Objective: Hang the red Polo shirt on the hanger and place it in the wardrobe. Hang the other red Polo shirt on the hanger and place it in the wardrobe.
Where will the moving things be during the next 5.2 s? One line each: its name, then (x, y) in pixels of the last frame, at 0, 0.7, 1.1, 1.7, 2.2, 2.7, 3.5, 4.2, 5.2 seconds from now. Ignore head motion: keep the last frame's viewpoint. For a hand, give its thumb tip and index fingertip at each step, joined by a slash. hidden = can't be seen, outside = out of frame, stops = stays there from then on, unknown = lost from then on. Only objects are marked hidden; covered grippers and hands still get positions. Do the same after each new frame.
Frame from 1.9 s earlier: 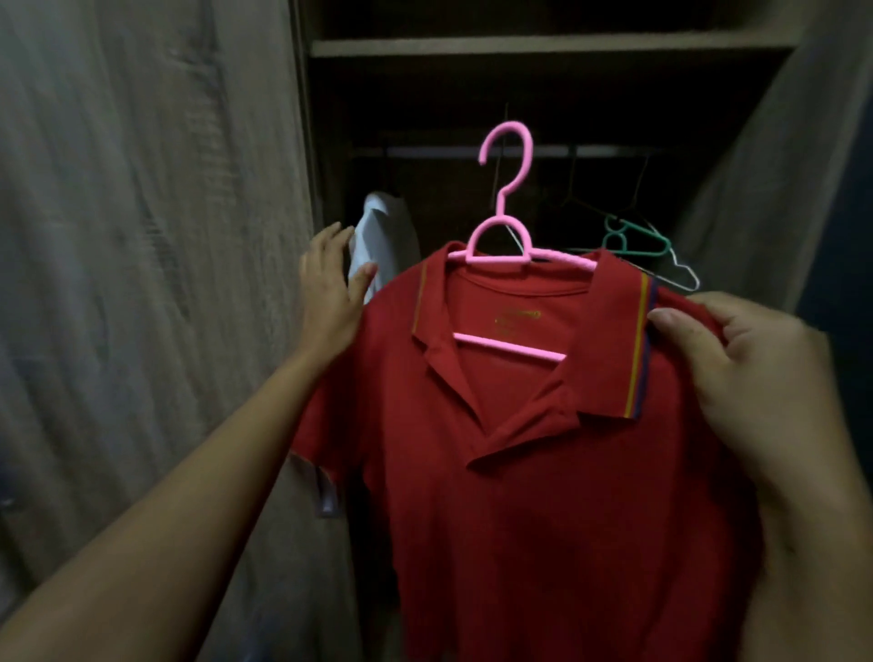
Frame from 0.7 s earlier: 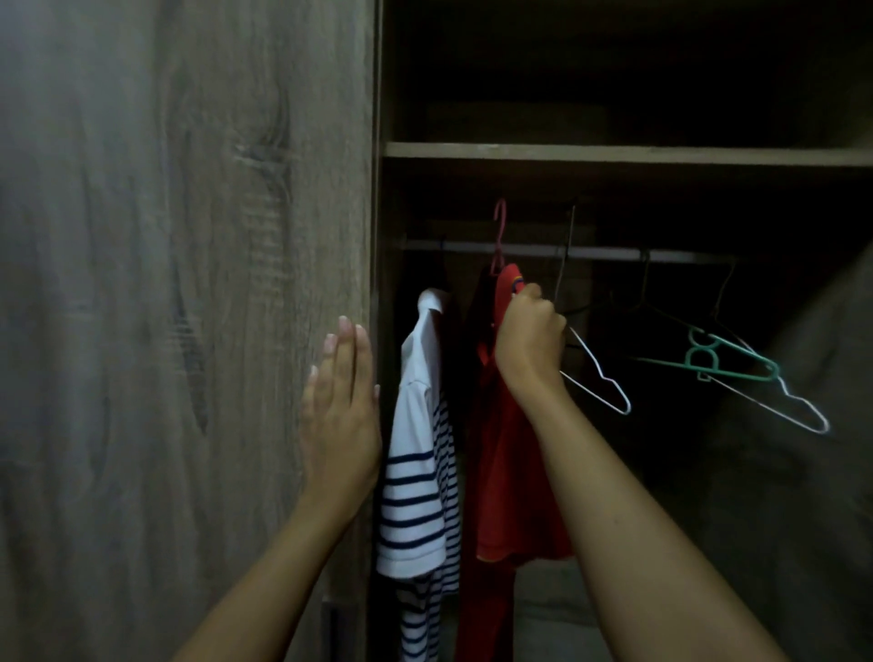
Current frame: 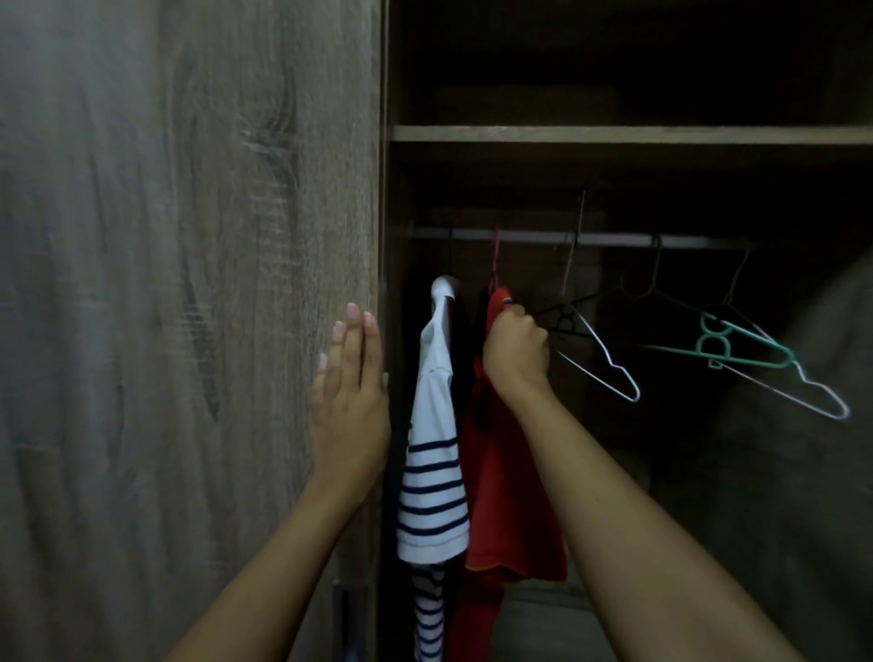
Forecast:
red polo shirt with yellow and blue collar trim: (505, 478) (527, 351) stops
left hand: (378, 378)/(362, 322) (26, 602)/(64, 577) unknown
right hand: (510, 320)/(515, 319) (221, 572)/(222, 547) outside outside outside outside outside outside (603, 459)/(579, 432)

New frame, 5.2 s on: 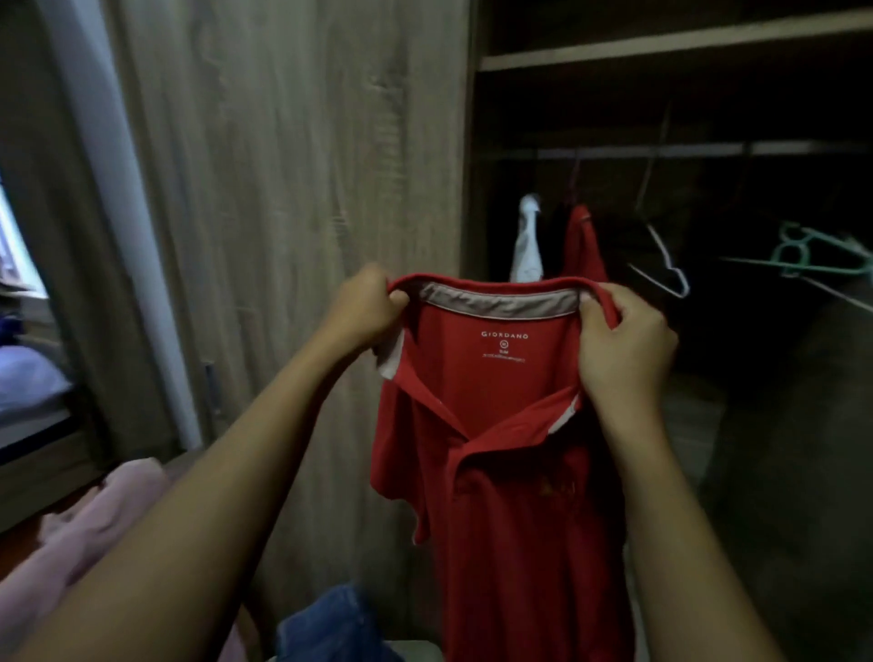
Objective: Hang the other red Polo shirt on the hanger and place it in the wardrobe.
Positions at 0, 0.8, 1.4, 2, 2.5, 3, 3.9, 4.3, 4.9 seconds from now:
red polo shirt with white trim and gold logo: (511, 471) (611, 452) (582, 402) (586, 428) (581, 506) (577, 557) (576, 514) (548, 456) (512, 489)
white wire hanger: (652, 248) (652, 248) (661, 232) (733, 214) (746, 377) (760, 463) (656, 403) (678, 365) (621, 348)
left hand: (400, 290)/(389, 305) (593, 261)/(585, 264) (578, 243)/(574, 246) (591, 258)/(580, 271) (586, 327)/(581, 334) (558, 359)/(540, 355) (601, 334)/(585, 334) (597, 297)/(587, 280) (552, 307)/(530, 306)
right hand: (598, 288)/(589, 277) (723, 309)/(708, 320) (682, 268)/(692, 259) (769, 294)/(767, 287) outside outside (783, 519)/(766, 507) (799, 483)/(793, 481) (639, 481)/(617, 489)

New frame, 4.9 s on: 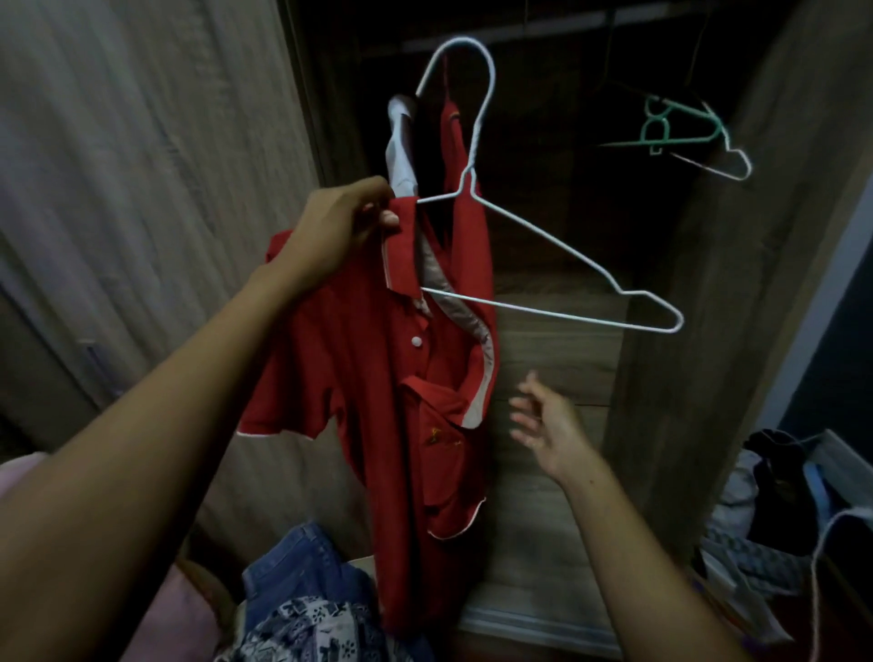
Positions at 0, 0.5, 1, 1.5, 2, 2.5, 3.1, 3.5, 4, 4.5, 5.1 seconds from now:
red polo shirt with white trim and gold logo: (389, 403) (368, 420) (396, 417) (399, 420) (390, 407) (366, 405) (398, 404) (428, 416) (464, 401) (643, 431) (635, 383)
white wire hanger: (477, 246) (428, 250) (382, 266) (372, 267) (353, 270) (362, 251) (384, 255) (421, 241) (456, 215) (625, 228) (609, 184)
left hand: (397, 213)/(379, 215) (342, 222)/(336, 222) (285, 277)/(307, 252) (323, 245)/(319, 251) (305, 272)/(301, 262) (321, 245)/(317, 242) (335, 240)/(341, 241) (351, 257)/(344, 252) (383, 214)/(387, 226) (549, 236)/(543, 246) (458, 190)/(456, 177)
right hand: (521, 372)/(506, 384) (504, 354)/(490, 358) (579, 283)/(529, 289) (561, 263)/(516, 294) (505, 271)/(508, 255) (437, 271)/(436, 258) (459, 270)/(460, 270) (497, 246)/(498, 240) (621, 255)/(616, 259) (857, 280)/(837, 279) (718, 223)/(729, 247)

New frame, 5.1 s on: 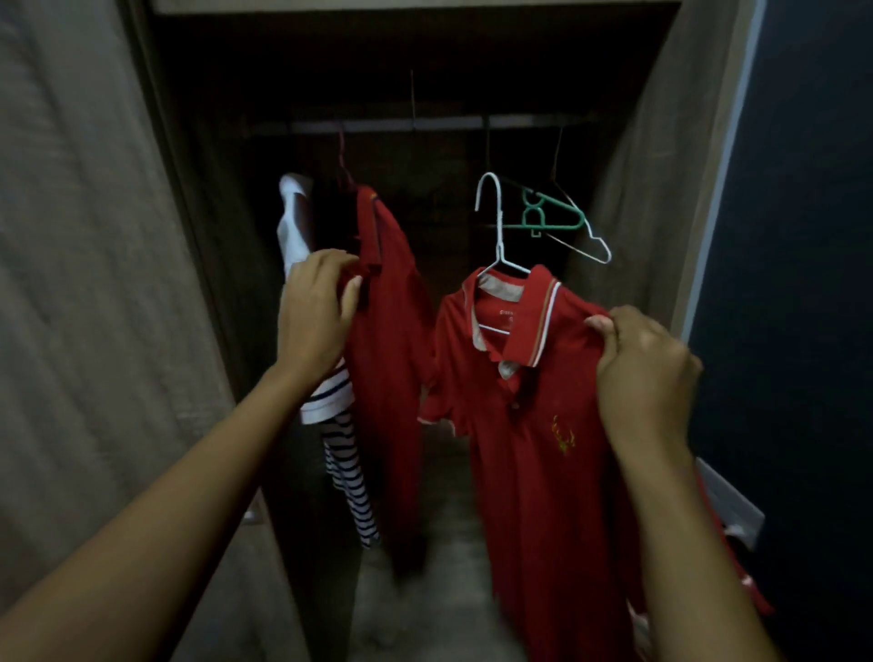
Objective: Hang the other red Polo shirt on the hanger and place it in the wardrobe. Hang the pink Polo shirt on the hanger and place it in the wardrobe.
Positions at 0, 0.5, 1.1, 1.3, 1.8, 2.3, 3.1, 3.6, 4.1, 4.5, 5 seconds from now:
red polo shirt with white trim and gold logo: (546, 471) (472, 385) (415, 325) (420, 323) (420, 344) (411, 358) hidden hidden hidden hidden hidden
white wire hanger: (501, 276) (439, 203) (391, 138) (390, 146) (388, 172) (384, 174) hidden hidden hidden hidden hidden
left hand: (355, 277)/(353, 262) (229, 261)/(181, 204) (216, 245)/(153, 179) (198, 254)/(150, 179) (187, 256)/(149, 176) (172, 243)/(137, 183) outside outside outside outside outside
right hand: (597, 315)/(608, 334) (501, 227)/(511, 243) (427, 158)/(440, 172) (419, 169)/(432, 185) (413, 216)/(422, 231) (399, 230)/(416, 216) outside outside outside outside outside

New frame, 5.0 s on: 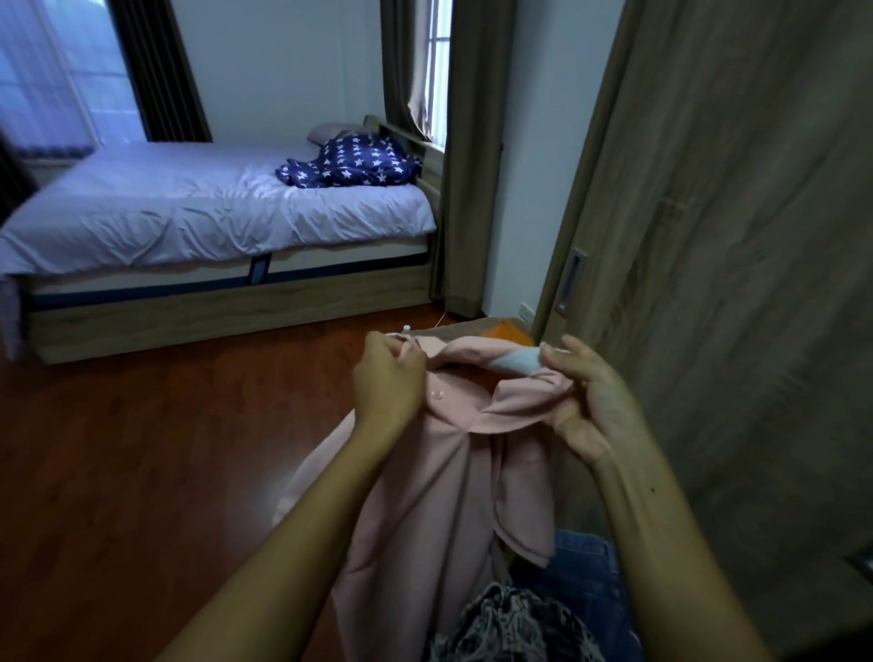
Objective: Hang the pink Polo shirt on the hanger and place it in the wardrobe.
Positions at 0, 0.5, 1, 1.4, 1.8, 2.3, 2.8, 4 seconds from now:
pink polo shirt: (430, 498) (485, 534) (601, 619) outside outside outside outside hidden
left hand: (409, 348)/(404, 352) (432, 332)/(424, 325) (532, 273)/(506, 256) (746, 221)/(734, 220) outside outside outside unknown
right hand: (538, 351)/(552, 327) (665, 357)/(685, 289) (805, 402)/(840, 312) outside outside unknown

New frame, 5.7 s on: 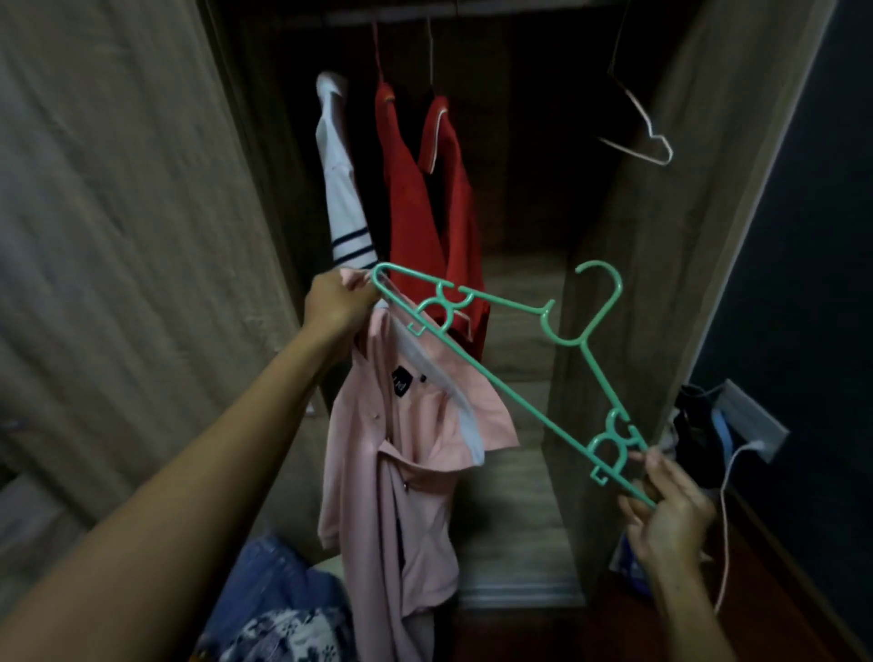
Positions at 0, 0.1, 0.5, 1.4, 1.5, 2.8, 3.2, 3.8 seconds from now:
pink polo shirt: (402, 471) (383, 477) (384, 467) (384, 423) (379, 423) (349, 439) (367, 443) (433, 435)
green plastic hanger: hidden (532, 380) (494, 397) (460, 348) (458, 337) (380, 308) (383, 271) (392, 254)
left hand: (389, 278)/(382, 290) (375, 285)/(370, 292) (387, 287)/(383, 284) (400, 273)/(380, 262) (398, 273)/(380, 274) (297, 277)/(296, 270) (302, 244)/(308, 228) (305, 191)/(316, 235)

